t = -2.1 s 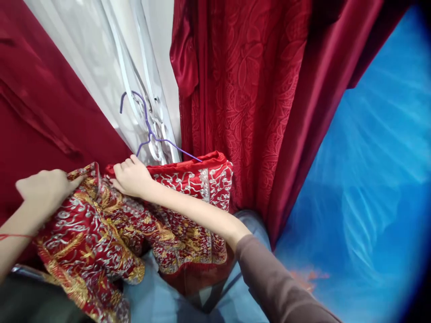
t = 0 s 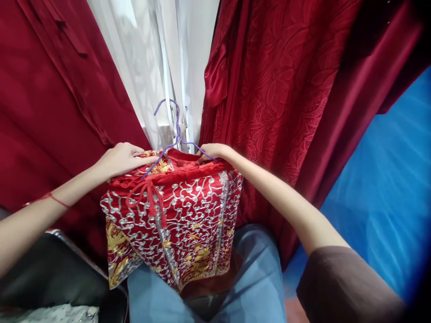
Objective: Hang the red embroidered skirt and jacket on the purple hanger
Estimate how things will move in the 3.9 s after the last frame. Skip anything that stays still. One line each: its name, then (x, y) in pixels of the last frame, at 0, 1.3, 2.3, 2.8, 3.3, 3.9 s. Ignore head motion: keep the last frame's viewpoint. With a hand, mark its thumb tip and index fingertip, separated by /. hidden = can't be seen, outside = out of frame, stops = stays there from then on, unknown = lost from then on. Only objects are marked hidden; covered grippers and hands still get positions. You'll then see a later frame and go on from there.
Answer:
red and gold embroidered jacket: (121, 247) (172, 154) (133, 157) (137, 176) (140, 188) (139, 185)
right hand: (197, 166)/(198, 166) (185, 139)/(190, 149) (195, 149)/(201, 156) (202, 149)/(213, 153) (201, 157)/(214, 160) (204, 159)/(212, 162)

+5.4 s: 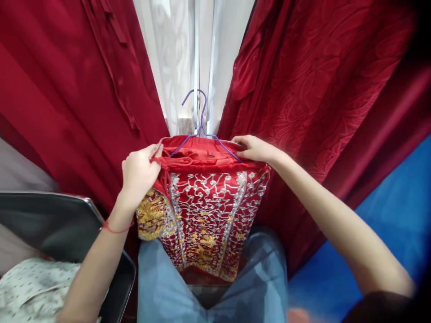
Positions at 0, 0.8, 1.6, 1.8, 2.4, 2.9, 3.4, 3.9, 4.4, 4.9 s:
red and gold embroidered jacket: (155, 214) (160, 171) (235, 170) (235, 175) (240, 183) (229, 189) (219, 193) (225, 189) (226, 189) (231, 190)
left hand: (159, 148)/(160, 150) (225, 145)/(220, 152) (226, 149)/(222, 147) (222, 150)/(220, 146) (221, 148)/(217, 147) (220, 147)/(217, 147) (219, 148)/(219, 148) (173, 193)/(157, 190) (165, 198)/(155, 202) (164, 196)/(162, 208)
right hand: (237, 155)/(232, 152) (243, 160)/(241, 159) (237, 188)/(232, 193) (231, 199)/(228, 193) (267, 223)/(267, 224) (215, 246)/(208, 230) (194, 240)/(191, 233) (208, 216)/(211, 216) (209, 213)/(213, 216) (215, 186)/(215, 188)

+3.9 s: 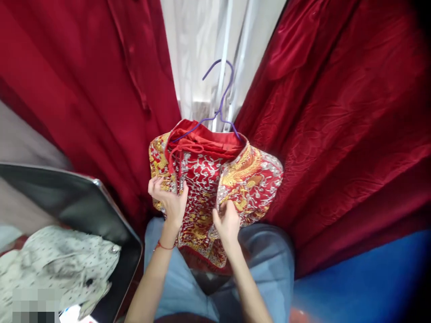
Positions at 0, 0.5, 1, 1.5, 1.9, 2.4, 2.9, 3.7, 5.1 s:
red and gold embroidered jacket: (239, 184) (240, 185) (247, 187) (198, 186) (196, 182) (201, 181) (209, 181) (214, 182) (209, 179)
left hand: (182, 183)/(166, 179) (173, 187)/(164, 189) (173, 184)/(170, 197) (210, 210)/(207, 213) (194, 207)/(191, 212) (192, 212)/(190, 218) (200, 210)/(198, 214) (195, 227)/(194, 225) (200, 225)/(201, 224)
right hand: (217, 210)/(220, 210) (218, 207)/(222, 210) (229, 181)/(228, 182) (213, 171)/(211, 171) (206, 183)/(208, 180) (205, 193)/(206, 197) (207, 199)/(210, 207) (214, 223)/(215, 225) (204, 229)/(204, 229)

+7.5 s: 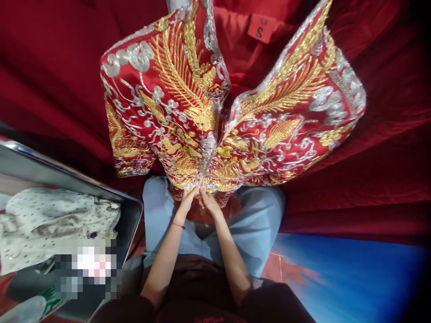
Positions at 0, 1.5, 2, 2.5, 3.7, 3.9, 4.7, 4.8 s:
red and gold embroidered jacket: (217, 130) (218, 132) (215, 129) (216, 131) (211, 137) (207, 141) (205, 170) (203, 169)
right hand: (200, 186)/(201, 199) (199, 186)/(203, 195) (201, 186)/(202, 192) (206, 184)/(201, 189) (217, 125)/(196, 138) (207, 92)/(189, 112) (171, 133)/(180, 142) (178, 124)/(184, 135)

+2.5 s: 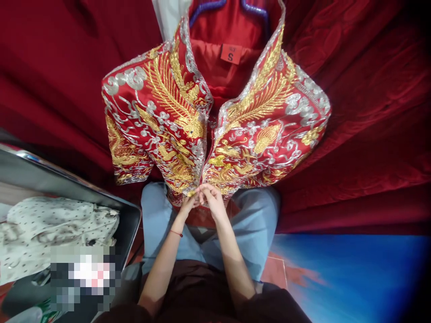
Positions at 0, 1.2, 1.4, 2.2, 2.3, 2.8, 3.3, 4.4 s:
red and gold embroidered jacket: (209, 136) (203, 142) (199, 145) (196, 171) (195, 170) (196, 164) (200, 156) (203, 158)
right hand: (201, 186)/(197, 191) (200, 130)/(185, 142) (189, 104)/(178, 119) (161, 137)/(171, 146) (167, 130)/(175, 140) (223, 109)/(243, 62) (246, 85)/(249, 46) (290, 86)/(293, 104)

